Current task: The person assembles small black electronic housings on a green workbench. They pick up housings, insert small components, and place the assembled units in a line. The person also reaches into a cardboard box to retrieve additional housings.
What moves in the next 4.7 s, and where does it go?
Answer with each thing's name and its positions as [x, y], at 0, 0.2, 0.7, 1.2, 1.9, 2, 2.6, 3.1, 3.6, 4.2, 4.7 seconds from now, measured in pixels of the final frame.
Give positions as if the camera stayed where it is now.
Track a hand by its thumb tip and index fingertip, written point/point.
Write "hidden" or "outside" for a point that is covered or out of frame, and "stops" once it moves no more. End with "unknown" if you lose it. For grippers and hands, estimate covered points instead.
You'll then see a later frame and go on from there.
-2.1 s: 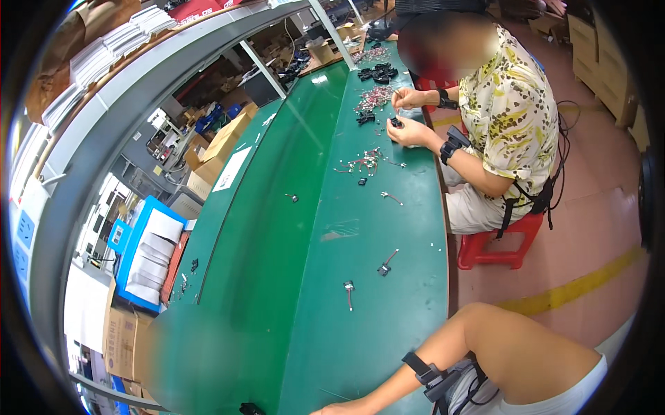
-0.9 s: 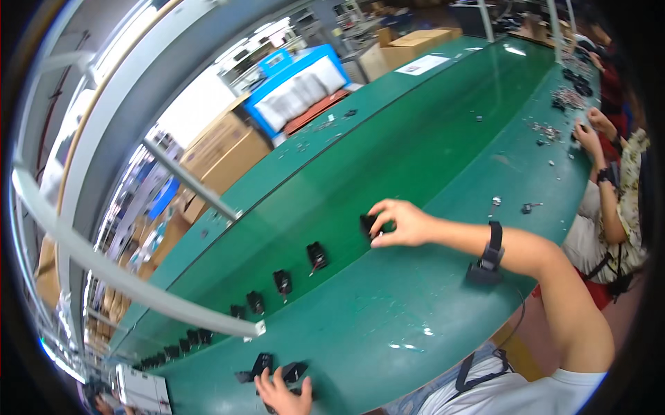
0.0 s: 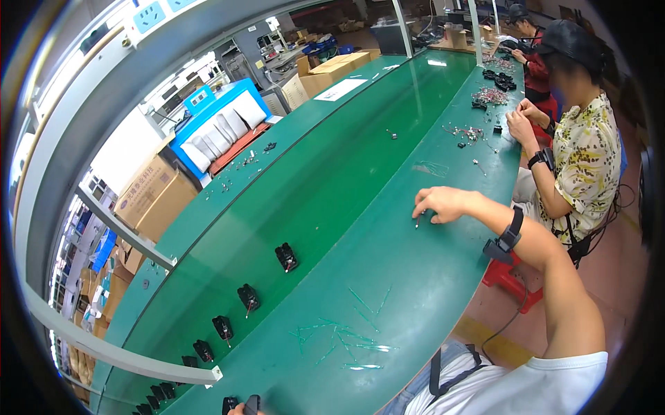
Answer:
black plastic housing: [251, 405] [275, 392] [331, 330] [342, 318] [353, 310] [355, 310] [357, 311] [352, 309] [352, 311] [355, 310] [354, 302]
small wired component: [420, 216] [385, 235] [328, 313] hidden hidden hidden hidden hidden hidden hidden hidden
left hand: [258, 410]/[242, 405] [273, 388]/[258, 377] [342, 333]/[324, 311] [351, 328]/[333, 312] [343, 308]/[346, 305] [343, 309]/[348, 306] [347, 310]/[350, 305] [342, 308]/[345, 300] [340, 313]/[338, 301] stops
right hand: [429, 222]/[415, 214] [391, 242]/[383, 240] [344, 310]/[340, 307] [366, 303]/[362, 299] [370, 305]/[365, 305] [371, 305]/[367, 304] [369, 309]/[368, 306] [368, 318]/[360, 311] [368, 327]/[356, 312] [369, 332]/[361, 321] [363, 332]/[363, 309]

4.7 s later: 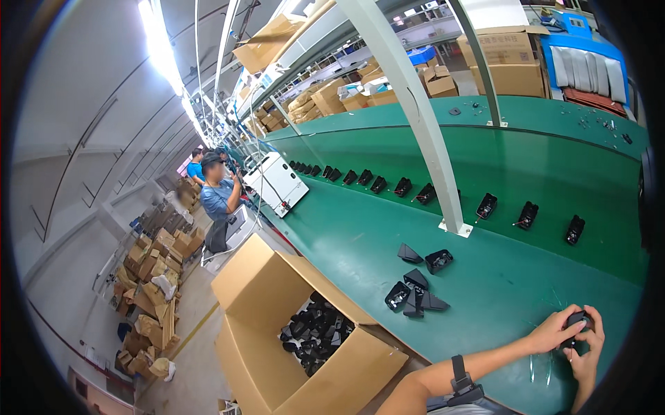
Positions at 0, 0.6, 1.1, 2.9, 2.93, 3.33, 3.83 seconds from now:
black plastic housing: [578, 327] [585, 314] [573, 300] [573, 236] stops
black plastic housing: [439, 260] [439, 260] [439, 260] [535, 296] [543, 300] [559, 301] [555, 305]
small wired component: hidden hidden hidden [593, 303] [587, 305] [574, 311] [580, 304]
left hand: [580, 323]/[582, 312] [581, 315]/[582, 302] [572, 294]/[573, 284] [520, 307]/[523, 296] [534, 314]/[536, 303] [549, 321]/[551, 303] [551, 324]/[557, 297]
right hand: [565, 351]/[578, 339] [567, 346]/[575, 335] [560, 330]/[567, 314] [590, 308]/[589, 302] [584, 308]/[583, 302] [569, 314]/[570, 307] [572, 311]/[573, 307]

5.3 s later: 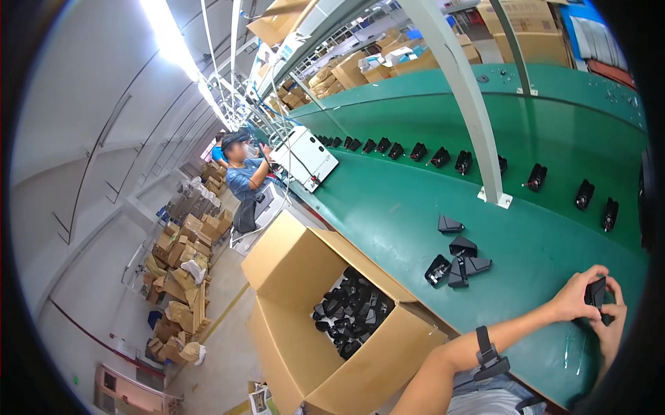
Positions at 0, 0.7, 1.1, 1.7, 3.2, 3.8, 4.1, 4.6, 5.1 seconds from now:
black plastic housing: [595, 296] [593, 292] [616, 229] [627, 222] [618, 215] stops
black plastic housing: [477, 266] [477, 266] [477, 266] [477, 266] [477, 266] [474, 265] [538, 253] [594, 280] [589, 282]
left hand: [591, 317]/[603, 268] [596, 304]/[608, 259] [588, 278]/[590, 254] [582, 294]/[587, 278] [484, 265]/[466, 235] [480, 270]/[484, 254] [532, 268]/[540, 254] [597, 293]/[600, 275] [597, 288]/[594, 284]
right hand: [592, 323]/[597, 315] [596, 308]/[599, 300] [612, 258]/[617, 241] [616, 241]/[617, 227] unknown

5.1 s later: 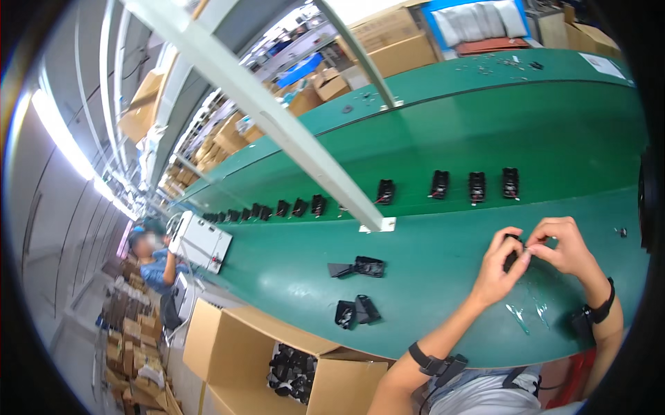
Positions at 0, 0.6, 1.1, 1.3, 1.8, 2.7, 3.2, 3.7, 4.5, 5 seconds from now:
black plastic housing: [512, 254] [519, 247] [533, 246] [536, 246] [540, 245] [541, 253] [535, 255] [533, 260] [583, 181] [576, 183]
small wired component: [525, 247] [544, 235] [545, 250] [547, 252] [546, 252] hidden hidden hidden hidden hidden
left hand: [525, 256]/[520, 253] [520, 266]/[518, 245] [526, 285]/[510, 228] [526, 287]/[509, 229] [527, 287]/[509, 227] [509, 249]/[514, 249] [502, 239]/[508, 243] [500, 242]/[506, 239] [485, 247]/[478, 232] [489, 254]/[488, 241]
right hand: [531, 251]/[532, 244] [531, 247]/[531, 242] [528, 263]/[533, 257] [530, 263]/[535, 257] [529, 266]/[533, 260] [529, 271]/[527, 271] [523, 270]/[525, 276] [519, 274]/[518, 279] [551, 200]/[552, 192] [551, 197]/[547, 189]

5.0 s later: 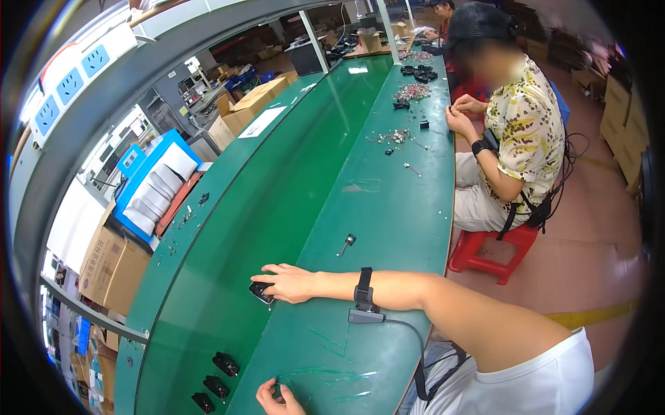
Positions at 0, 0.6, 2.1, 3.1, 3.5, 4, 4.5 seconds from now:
black plastic housing: [262, 292] [251, 316] stops
black plastic housing: hidden hidden hidden [281, 408] [324, 381] [323, 397] [315, 390]
small wired component: [350, 240] [350, 240] [304, 290] [292, 307] [296, 367] [300, 380] [301, 374]
left hand: [282, 387]/[271, 381] [287, 388]/[276, 382] outside outside/[258, 406] [319, 396]/[311, 369] [292, 389]/[316, 377] [293, 385]/[302, 377]
right hand: [278, 298]/[269, 296] [302, 275]/[291, 264] [316, 301]/[307, 305] [297, 318]/[288, 316] [294, 372]/[290, 368] [302, 384]/[304, 382] [301, 379]/[306, 375]

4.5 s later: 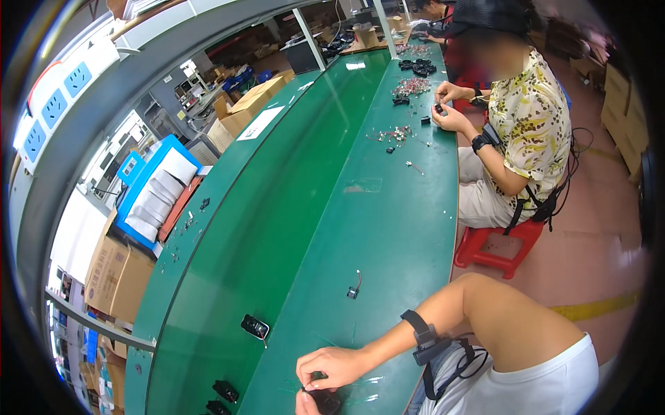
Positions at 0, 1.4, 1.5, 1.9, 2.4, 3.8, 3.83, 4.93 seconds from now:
left hand: [302, 392]/[310, 384] [348, 383]/[299, 374] [348, 383]/[300, 375] [347, 384]/[302, 375] [342, 387]/[295, 377] [344, 384]/[307, 373] [344, 384]/[308, 374] [350, 382]/[298, 371]
right hand: [310, 387]/[314, 383] [334, 386]/[329, 385] [336, 385]/[330, 383] [335, 386]/[332, 383] [338, 388]/[321, 389] [321, 373]/[322, 383] [321, 373]/[321, 382] [338, 388]/[332, 387]

